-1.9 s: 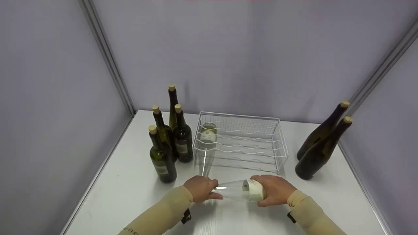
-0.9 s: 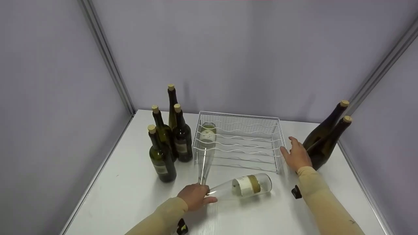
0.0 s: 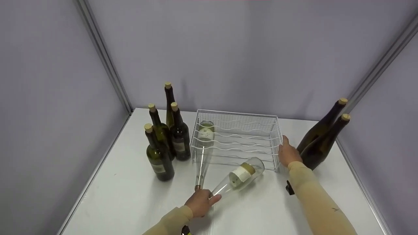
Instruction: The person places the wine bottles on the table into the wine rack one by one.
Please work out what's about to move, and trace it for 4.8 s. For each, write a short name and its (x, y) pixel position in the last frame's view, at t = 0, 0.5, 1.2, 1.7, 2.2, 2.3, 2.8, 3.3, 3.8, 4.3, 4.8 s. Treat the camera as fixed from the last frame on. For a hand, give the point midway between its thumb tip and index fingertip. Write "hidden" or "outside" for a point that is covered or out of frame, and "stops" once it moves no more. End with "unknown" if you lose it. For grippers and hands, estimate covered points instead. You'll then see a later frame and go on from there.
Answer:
clear glass wine bottle with white and gold label: (233, 181) (229, 169) (224, 159) (221, 155) stops
left hand: (216, 200) (219, 191) (219, 179) (220, 174) (223, 171) (223, 171) (224, 174) (222, 172) (220, 170) (220, 184) (221, 187)

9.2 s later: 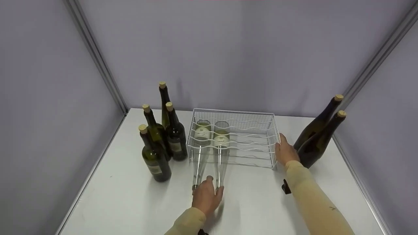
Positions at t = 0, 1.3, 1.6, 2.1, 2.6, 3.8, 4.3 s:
dark green wine bottle with label and cork: (154, 157) (154, 157) (154, 157) (154, 157) (154, 156) (159, 156) (191, 160)
left hand: (217, 183) (178, 178) (167, 187) (160, 170) (161, 166) (166, 167) (182, 171)
right hand: (277, 138) (284, 157) (285, 162) (276, 168) (273, 169) stops

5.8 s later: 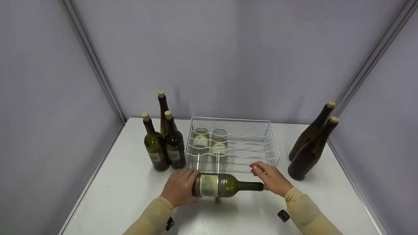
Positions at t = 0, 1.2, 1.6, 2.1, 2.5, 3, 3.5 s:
dark green wine bottle with label and cork: (222, 185) (231, 192) (230, 191) (238, 186) (250, 183) (256, 187) (257, 184)
left hand: (199, 183) (208, 178) (209, 180) (206, 175) (206, 162) (209, 157) (212, 156)
right hand: (251, 168) (234, 194) (234, 195) (245, 192) (257, 191) (264, 194) (266, 193)

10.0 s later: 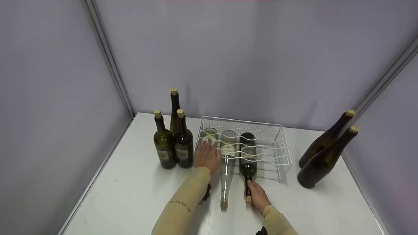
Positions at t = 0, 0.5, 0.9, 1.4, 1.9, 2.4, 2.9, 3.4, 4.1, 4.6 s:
left hand: (216, 145) (216, 146) (216, 146) (198, 165) (160, 170) (155, 154) (157, 152) (166, 150) (165, 155) (162, 155)
right hand: (247, 183) (247, 183) (253, 180) (268, 180) (271, 181) stops

